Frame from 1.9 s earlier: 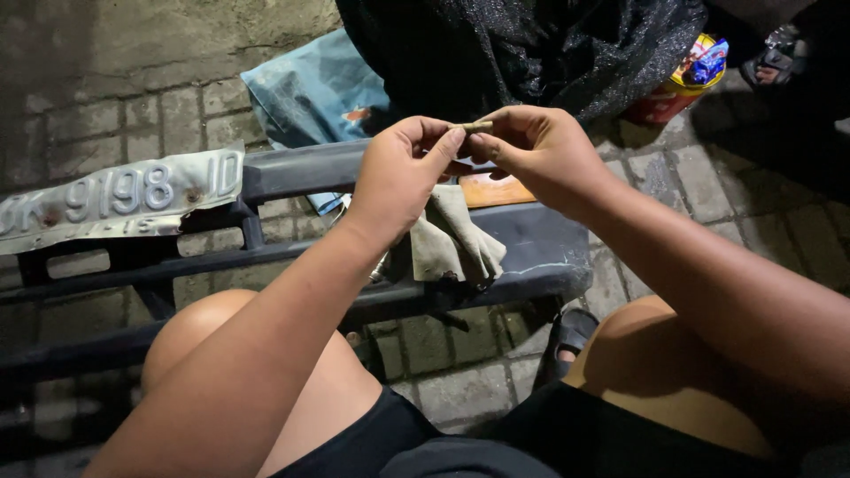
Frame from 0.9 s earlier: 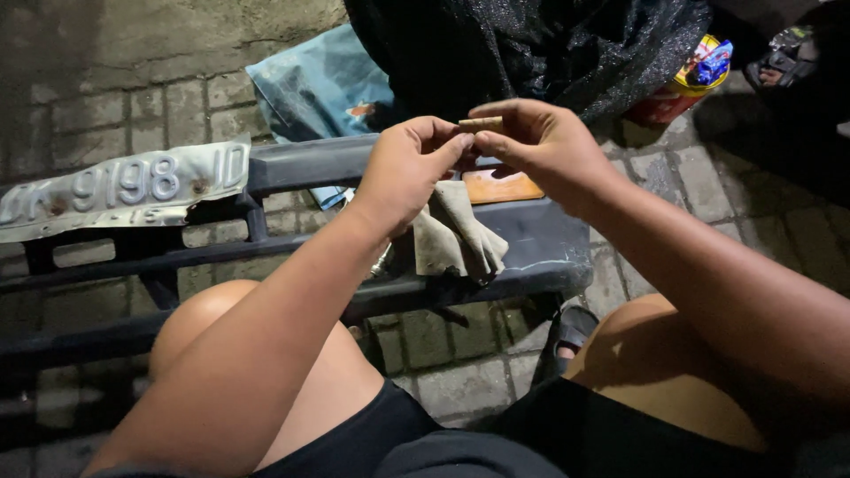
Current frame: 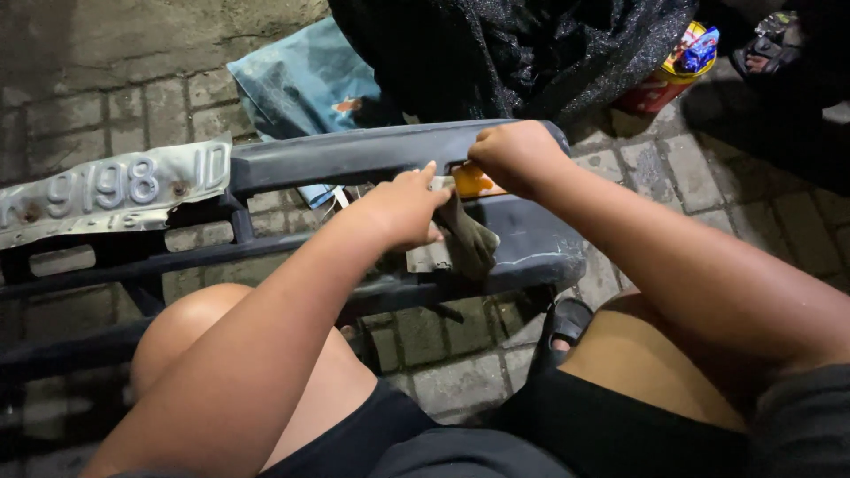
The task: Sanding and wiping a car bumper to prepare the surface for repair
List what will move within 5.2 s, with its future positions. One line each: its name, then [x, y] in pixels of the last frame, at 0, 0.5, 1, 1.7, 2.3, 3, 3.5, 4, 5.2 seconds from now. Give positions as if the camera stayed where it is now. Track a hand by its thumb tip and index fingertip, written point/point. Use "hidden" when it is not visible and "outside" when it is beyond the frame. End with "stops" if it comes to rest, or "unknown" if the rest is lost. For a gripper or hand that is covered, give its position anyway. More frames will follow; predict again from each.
small tan piece of sandpaper: [465, 165] [526, 148] [532, 169] [539, 178] [468, 190] [462, 171] [459, 198] [460, 193] hidden
left hand: [440, 236]/[449, 192] [440, 252]/[451, 189] [443, 254]/[448, 192] [447, 250]/[459, 181] [441, 259]/[449, 218] stops
right hand: [482, 158]/[481, 166] [521, 155]/[540, 152] [534, 168]/[558, 182] [545, 175]/[557, 186] [497, 195]/[490, 195] [472, 184]/[485, 182] [480, 199]/[474, 192] [490, 196]/[477, 190] [535, 179]/[542, 176]

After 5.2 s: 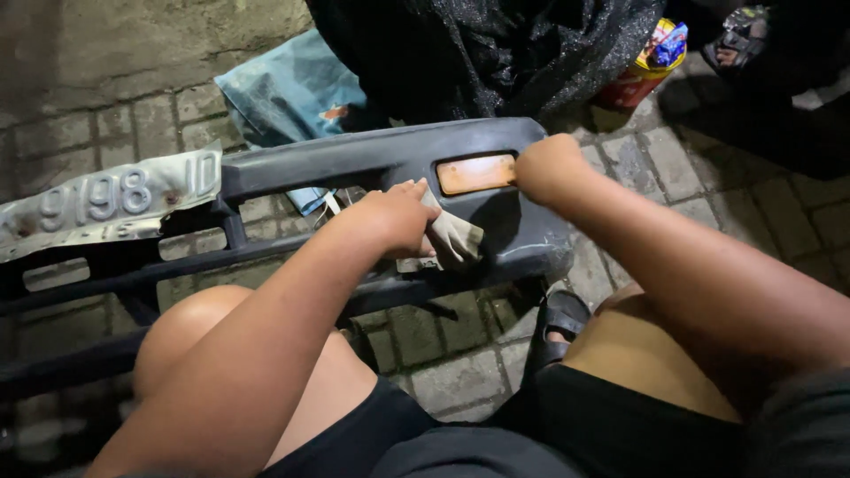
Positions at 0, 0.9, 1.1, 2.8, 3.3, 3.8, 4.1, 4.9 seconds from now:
small tan piece of sandpaper: hidden [463, 143] [459, 135] [524, 150] [524, 154] [506, 132] [507, 103] [430, 138]
left hand: [434, 255]/[437, 216] [458, 162]/[450, 168] [456, 150]/[455, 161] unknown
right hand: [519, 175]/[525, 173] [472, 161]/[463, 168] [466, 159]/[462, 165] [540, 155]/[544, 168] [535, 160]/[542, 174] [529, 141]/[518, 141] [531, 104]/[518, 94] [452, 146]/[436, 135]

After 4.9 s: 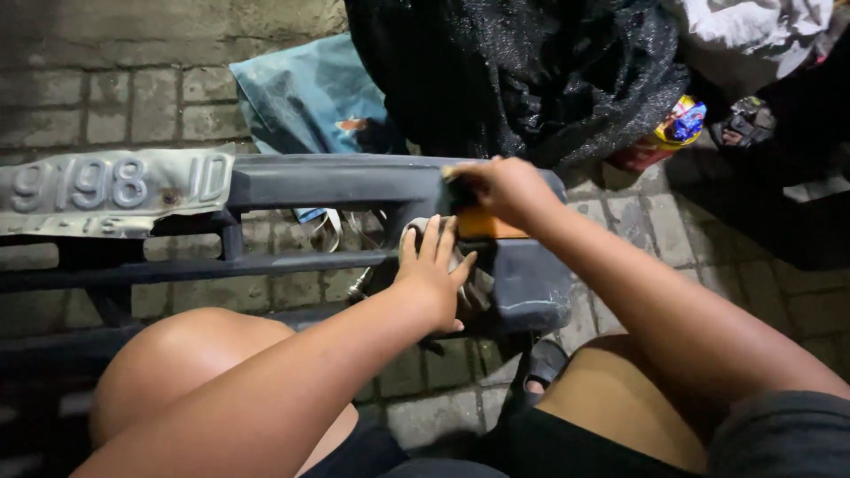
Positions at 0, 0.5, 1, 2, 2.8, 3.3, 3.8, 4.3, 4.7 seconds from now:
small tan piece of sandpaper: [454, 174] [456, 170] [448, 173] [469, 176] [485, 184] [490, 188] [500, 179] [495, 172] [497, 166]
right hand: [476, 187]/[461, 172] [475, 188]/[455, 166] [471, 185]/[446, 175] [479, 194]/[465, 178] [503, 196]/[498, 182] [510, 201]/[511, 198] [518, 199]/[518, 191] [514, 194]/[510, 190] [514, 186]/[515, 189]

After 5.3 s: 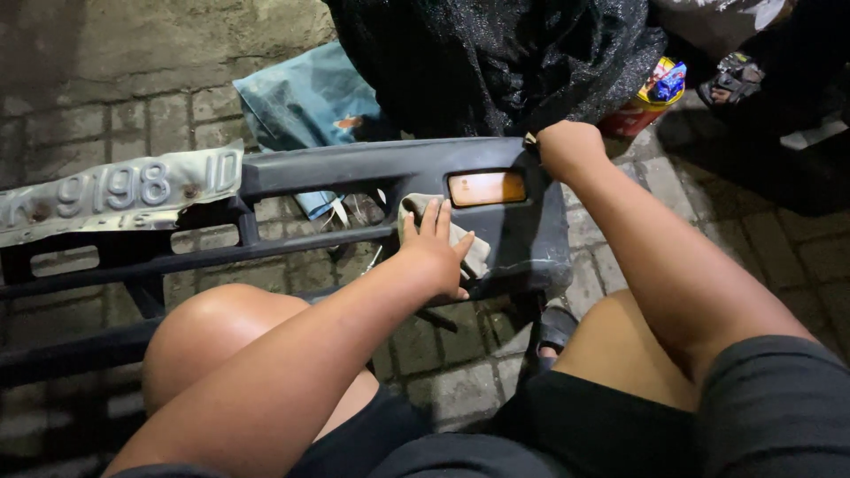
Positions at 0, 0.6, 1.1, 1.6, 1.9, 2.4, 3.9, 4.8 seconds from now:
small tan piece of sandpaper: [531, 139] [505, 141] [431, 151] [426, 144] [409, 166] [418, 193] [385, 225] [398, 228]
light grey wiping cloth: [440, 235] [440, 235] [440, 235] [448, 248] [443, 256] [382, 257] [320, 167] [314, 184]
left hand: [469, 296]/[469, 235] [471, 298]/[470, 236] [465, 297]/[466, 234] [432, 287]/[438, 226] [423, 245]/[423, 224] [344, 236]/[367, 228] [256, 174]/[279, 160] [249, 201]/[271, 182]
right hand: [547, 152]/[548, 157] [525, 152]/[519, 156] [459, 160]/[454, 157] [449, 156]/[436, 147] [440, 171]/[422, 164] [447, 200]/[431, 194] [411, 228]/[405, 228] [419, 236]/[414, 232]

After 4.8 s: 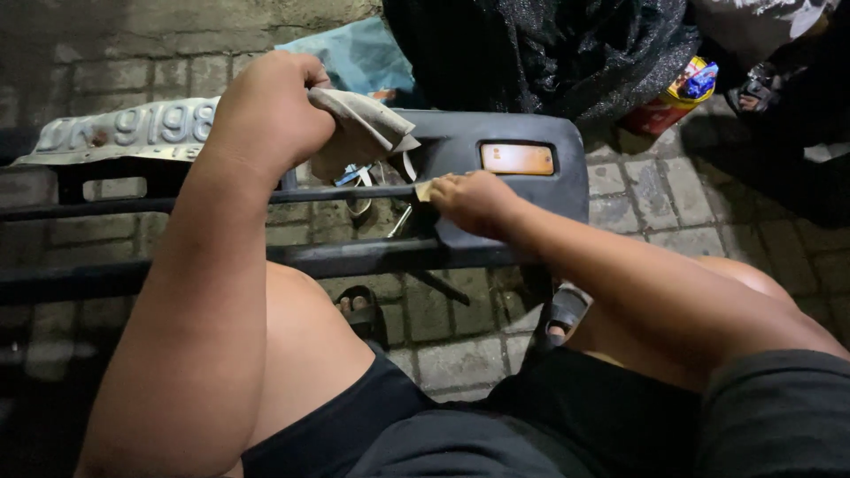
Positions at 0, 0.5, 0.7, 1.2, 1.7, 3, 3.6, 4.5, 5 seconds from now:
small tan piece of sandpaper: [426, 191] [455, 210] [443, 242] [479, 221] [501, 228] [490, 153] [492, 151] stops
light grey wiping cloth: [361, 126] [366, 147] [378, 149] [381, 154] [397, 162] [410, 186] [500, 192] [560, 302] [541, 279]
left hand: [305, 130]/[325, 116] [308, 144]/[332, 123] [322, 139]/[342, 121] [332, 148]/[352, 123] [342, 157]/[364, 138] [349, 199]/[371, 166] [474, 188]/[505, 145] [489, 91]/[490, 58] [511, 282]/[521, 245]
right hand: [446, 200]/[440, 198] [474, 221]/[464, 216] [467, 256]/[455, 237] [493, 249]/[489, 227] [515, 245]/[511, 228] [499, 182]/[502, 164] [500, 204]/[484, 173] [587, 321]/[598, 319] [561, 304]/[562, 290]

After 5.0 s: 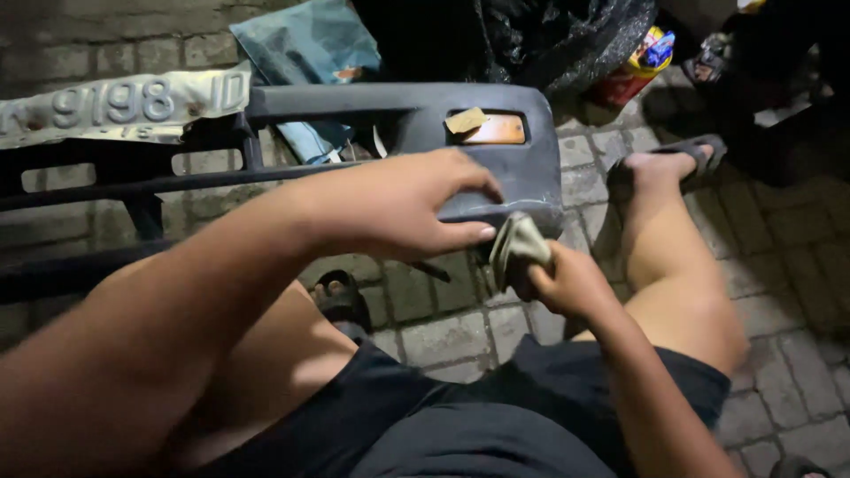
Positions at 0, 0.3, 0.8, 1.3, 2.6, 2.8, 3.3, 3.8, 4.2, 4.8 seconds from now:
light grey wiping cloth: [518, 250] [585, 181] [408, 213] [536, 173] [428, 210] [436, 199] [462, 185] [543, 170] [456, 205] [542, 185]
left hand: [488, 236]/[495, 202] [382, 172]/[372, 143] [359, 198]/[355, 165] [359, 188]/[349, 168] [337, 204]/[341, 189] [335, 201]/[341, 180] [331, 204]/[339, 182] [331, 212]/[340, 185] [359, 202]/[348, 177] [459, 179]/[478, 147]
right hand: [539, 272]/[538, 259] [583, 207]/[601, 180] [415, 240]/[399, 205] [526, 203]/[536, 173] [427, 261]/[411, 206] [447, 234]/[424, 195] [463, 226]/[457, 181] [526, 201]/[538, 171] [465, 243]/[450, 201] [533, 223]/[545, 191]

